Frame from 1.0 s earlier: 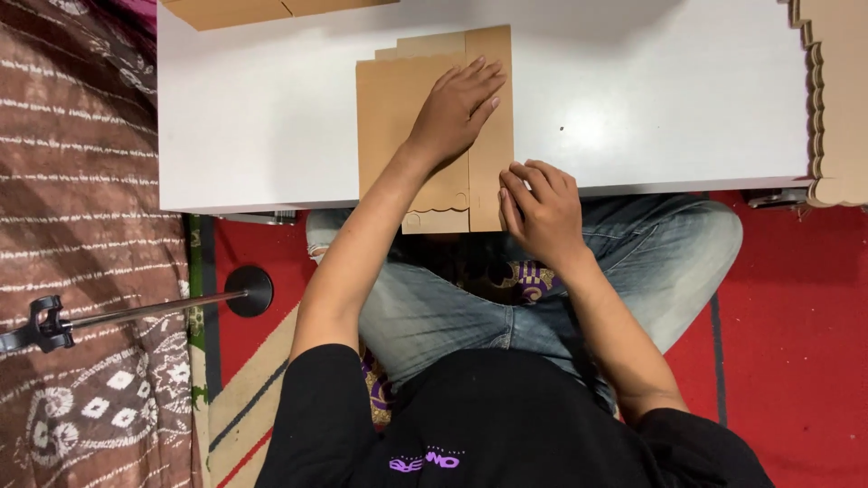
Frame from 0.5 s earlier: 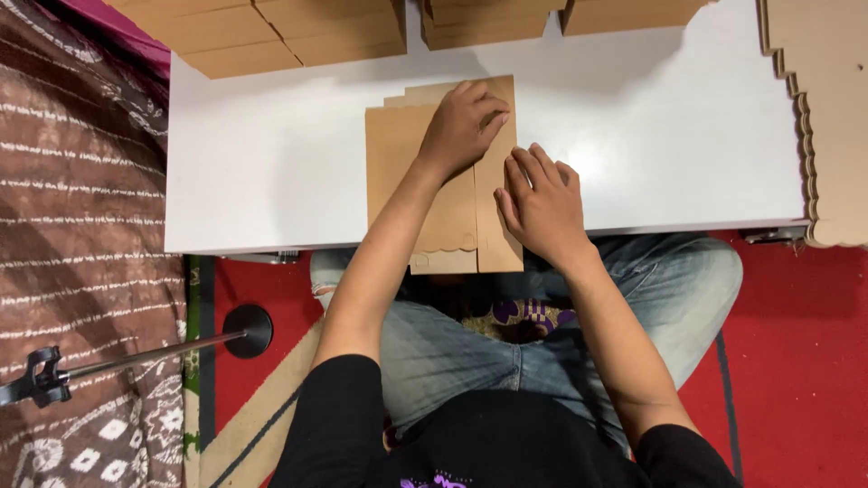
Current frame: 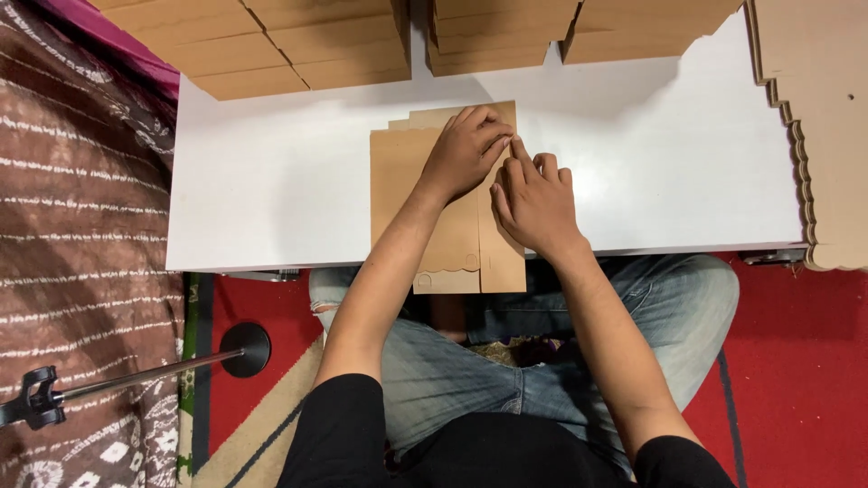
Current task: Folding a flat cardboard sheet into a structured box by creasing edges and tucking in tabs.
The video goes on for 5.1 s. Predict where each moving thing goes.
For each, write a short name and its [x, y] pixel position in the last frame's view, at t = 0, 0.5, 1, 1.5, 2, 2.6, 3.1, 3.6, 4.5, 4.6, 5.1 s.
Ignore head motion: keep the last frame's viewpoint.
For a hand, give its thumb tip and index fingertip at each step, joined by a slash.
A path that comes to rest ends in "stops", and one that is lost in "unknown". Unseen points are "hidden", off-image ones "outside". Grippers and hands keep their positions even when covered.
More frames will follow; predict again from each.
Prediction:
left hand: [508, 142]/[511, 136] [508, 139]/[512, 135] [506, 138]/[512, 136] [496, 126]/[494, 97] stops
right hand: [497, 186]/[509, 164] [491, 186]/[505, 153] [492, 187]/[504, 155] [487, 193]/[499, 149] [493, 235]/[500, 190] [495, 287]/[502, 235] [488, 234]/[501, 193] [484, 188]/[502, 148] [497, 185]/[505, 160] stops

